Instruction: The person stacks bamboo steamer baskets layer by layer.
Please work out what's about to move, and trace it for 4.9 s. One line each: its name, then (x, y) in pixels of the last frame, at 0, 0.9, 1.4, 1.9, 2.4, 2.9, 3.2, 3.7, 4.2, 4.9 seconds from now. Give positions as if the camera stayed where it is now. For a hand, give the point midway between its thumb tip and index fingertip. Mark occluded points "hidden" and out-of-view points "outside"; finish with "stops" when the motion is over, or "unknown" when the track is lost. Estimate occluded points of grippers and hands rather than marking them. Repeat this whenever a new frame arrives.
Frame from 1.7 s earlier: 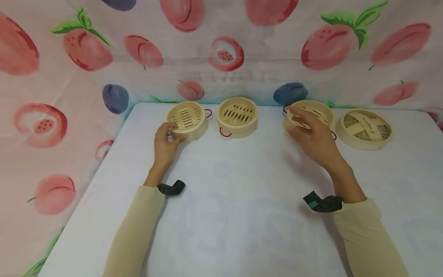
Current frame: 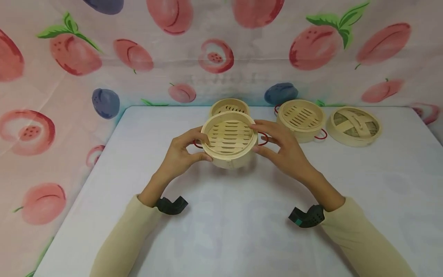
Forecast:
bamboo steamer basket with red handles: (229, 140) (253, 153) (264, 157) (265, 159) stops
bamboo steamer basket with red handles: (229, 108) (229, 108) (229, 108) (229, 108) (229, 108) (229, 108) (229, 108) (229, 108) (229, 108) (232, 117)
left hand: (211, 151) (236, 164) (247, 167) (249, 170) (249, 168) (248, 168) (248, 168) (249, 167) (237, 145) (222, 121)
right hand: (253, 139) (274, 159) (284, 165) (287, 169) (287, 168) (286, 168) (288, 165) (289, 164) (291, 160) (293, 158)

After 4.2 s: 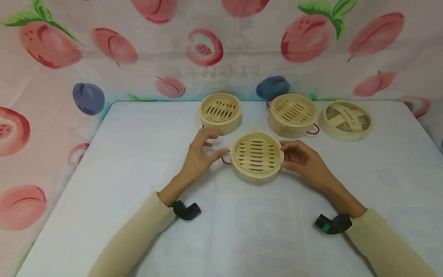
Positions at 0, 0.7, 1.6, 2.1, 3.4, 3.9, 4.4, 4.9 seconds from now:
bamboo steamer basket with red handles: (257, 157) (258, 157) (257, 156) (257, 156) (260, 159) (260, 162) (259, 173) (259, 173)
bamboo steamer basket with red handles: (221, 112) (221, 113) (219, 114) (217, 110) (241, 126) (246, 130) (252, 136) (258, 142)
left hand: (227, 142) (212, 117) (211, 123) (209, 121) (226, 139) (230, 145) (236, 150) (241, 155)
right hand: (282, 156) (285, 155) (285, 155) (285, 154) (285, 155) (286, 156) (289, 150) (292, 139)

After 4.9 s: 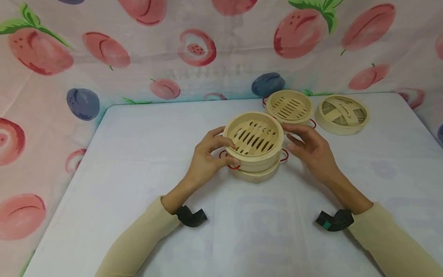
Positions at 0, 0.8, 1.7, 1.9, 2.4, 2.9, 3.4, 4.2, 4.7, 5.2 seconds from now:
right hand: (288, 137) (284, 140) (278, 129) (277, 129) (277, 131) (277, 131) (277, 134) (280, 140) (278, 136) (282, 145)

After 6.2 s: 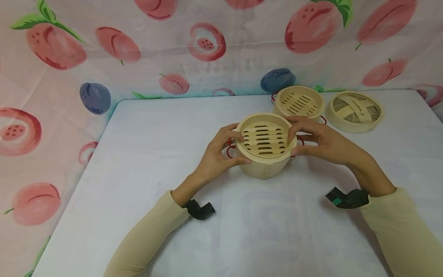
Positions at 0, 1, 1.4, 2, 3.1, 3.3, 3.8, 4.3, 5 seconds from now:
bamboo steamer basket with red handles: (298, 105) (298, 105) (298, 105) (298, 106) (298, 108) (299, 108) (299, 108) (306, 99) (310, 90)
right hand: (291, 147) (319, 108) (312, 116) (309, 120) (309, 121) (310, 120) (310, 121) (318, 111) (326, 105)

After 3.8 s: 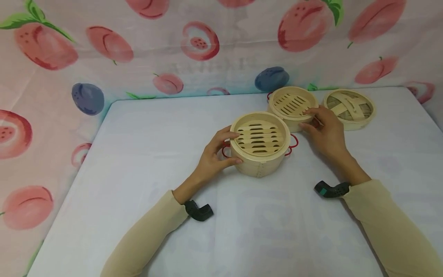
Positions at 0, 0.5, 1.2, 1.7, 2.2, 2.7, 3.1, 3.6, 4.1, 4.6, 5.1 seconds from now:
bamboo steamer basket with red handles: (293, 107) (299, 97) (302, 88) (297, 89) (282, 102) (275, 107) (273, 110) (268, 116) (265, 122) (264, 123) (261, 127)
left hand: (240, 148) (241, 148) (240, 148) (241, 148) (240, 147) (240, 141) stops
right hand: (304, 119) (311, 109) (319, 103) (315, 105) (301, 116) (295, 121) (293, 126) (290, 131) (287, 136) (286, 139) (282, 144)

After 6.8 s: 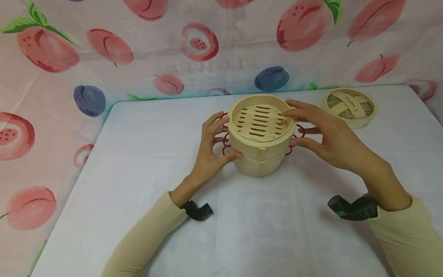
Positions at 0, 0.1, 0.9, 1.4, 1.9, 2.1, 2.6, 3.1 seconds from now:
right hand: (289, 131) (289, 131) (291, 131) (291, 131) (293, 129) (304, 118) (352, 93) (365, 101)

